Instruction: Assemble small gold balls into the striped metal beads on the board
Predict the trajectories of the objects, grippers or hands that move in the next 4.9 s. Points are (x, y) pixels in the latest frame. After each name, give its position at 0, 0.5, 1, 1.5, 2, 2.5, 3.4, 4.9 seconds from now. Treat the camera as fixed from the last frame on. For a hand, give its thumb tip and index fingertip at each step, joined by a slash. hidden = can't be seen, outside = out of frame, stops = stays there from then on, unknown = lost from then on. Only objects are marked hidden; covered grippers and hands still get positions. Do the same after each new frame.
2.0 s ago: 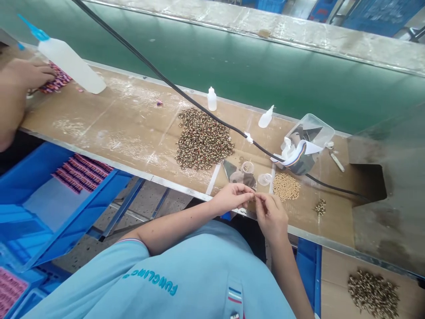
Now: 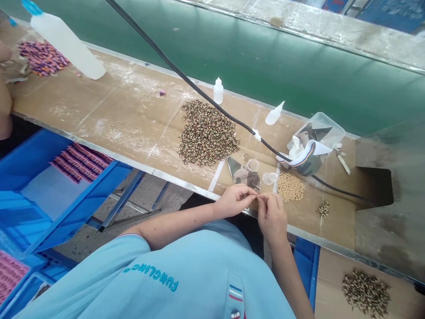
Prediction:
small gold ball: hidden hidden (267, 194) (278, 176) (276, 176) (275, 176) (276, 176) (275, 198)
left hand: (254, 197)/(257, 198) (254, 197)/(257, 198) (257, 197)/(257, 196) (258, 193)/(253, 192) (257, 193)/(253, 192) (257, 193)/(253, 193) (258, 194)/(254, 193) (263, 197)/(259, 194)
right hand: (260, 199)/(256, 199) (261, 198)/(259, 200) (268, 196)/(266, 197) (280, 179)/(280, 182) (277, 177)/(278, 180) (276, 177)/(278, 183) (277, 177)/(277, 181) (276, 197)/(273, 201)

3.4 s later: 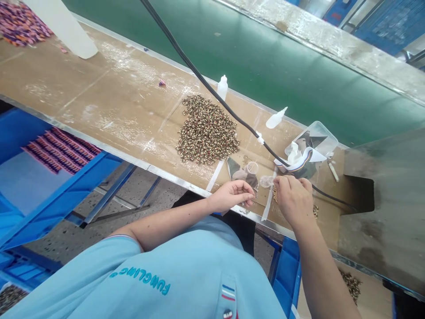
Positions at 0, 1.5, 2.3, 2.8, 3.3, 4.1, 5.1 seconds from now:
small gold ball: (274, 180) (272, 201) (260, 202) (259, 202) stops
right hand: (276, 181)/(275, 185) (274, 200)/(270, 204) (263, 203)/(261, 206) (262, 203)/(259, 205) stops

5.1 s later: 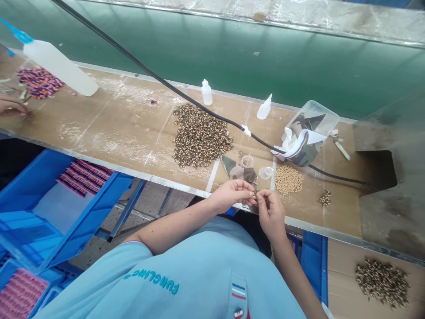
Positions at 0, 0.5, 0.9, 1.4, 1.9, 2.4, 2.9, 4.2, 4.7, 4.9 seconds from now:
small gold ball: hidden hidden hidden hidden hidden (285, 195) (285, 195) (262, 193) stops
right hand: (259, 195)/(257, 196) (265, 193)/(264, 193) (267, 192)/(267, 192) (275, 199)/(275, 198) (290, 199)/(289, 200) (286, 196)/(284, 197) (287, 198)/(285, 199) (265, 195)/(263, 196) (263, 195)/(261, 195) (262, 195)/(259, 195)

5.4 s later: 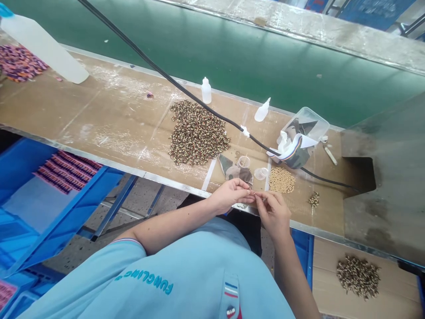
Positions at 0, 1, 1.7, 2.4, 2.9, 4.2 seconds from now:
small gold ball: (254, 193) (254, 195) (254, 195) (254, 196) (263, 187) (264, 173)
right hand: (258, 196)/(255, 195) (256, 198)/(255, 197) (258, 200)/(255, 201) (257, 197)/(255, 200) (265, 189)/(264, 191) (268, 174)/(267, 177)

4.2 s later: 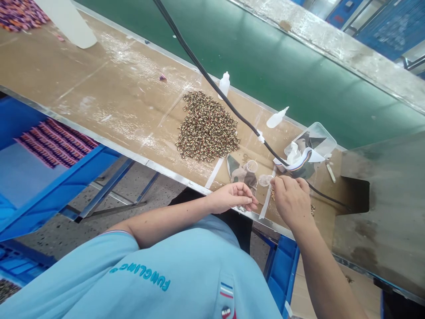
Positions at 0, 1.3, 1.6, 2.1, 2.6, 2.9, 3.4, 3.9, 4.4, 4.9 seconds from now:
small gold ball: (271, 181) (257, 201) (256, 200) (256, 200) (255, 201) (255, 202) (256, 200) (256, 202) (255, 202) hidden
left hand: (256, 201)/(250, 198) (255, 200)/(251, 197) (257, 201)/(252, 198) (257, 201)/(252, 199) (258, 203)/(250, 199) (258, 203)/(250, 199) (257, 202)/(250, 197) (258, 203)/(250, 199) (258, 202)/(249, 199) (254, 208)/(251, 207)
right hand: (275, 183)/(273, 185) (262, 202)/(260, 205) (261, 201)/(258, 204) (259, 201)/(258, 204) (259, 202)/(257, 206) (259, 202)/(256, 205) (258, 202)/(256, 206) (260, 205)/(257, 204) (257, 210)/(254, 199) (256, 211)/(255, 209)

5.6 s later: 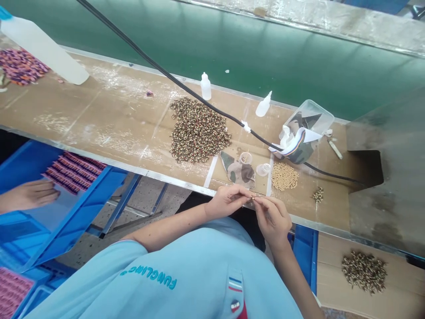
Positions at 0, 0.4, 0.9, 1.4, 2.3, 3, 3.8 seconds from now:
striped metal bead: (252, 198) (238, 186) (276, 168) (303, 151) (310, 145) (310, 146) (312, 151)
white and camouflage cloth: hidden hidden (297, 142) (301, 143) (307, 141) (306, 142) (298, 140)
left hand: (250, 199)/(250, 199) (239, 186)/(239, 187) (268, 171)/(276, 172) (296, 153)/(303, 155) (306, 146)/(308, 149) (308, 144)/(305, 148) (306, 153)/(311, 155)
right hand: (258, 203)/(255, 198) (267, 194)/(265, 192) (320, 145)/(323, 133) (316, 139)/(312, 131) (314, 148)/(306, 142) (316, 149)/(309, 147) (320, 145)/(318, 139)

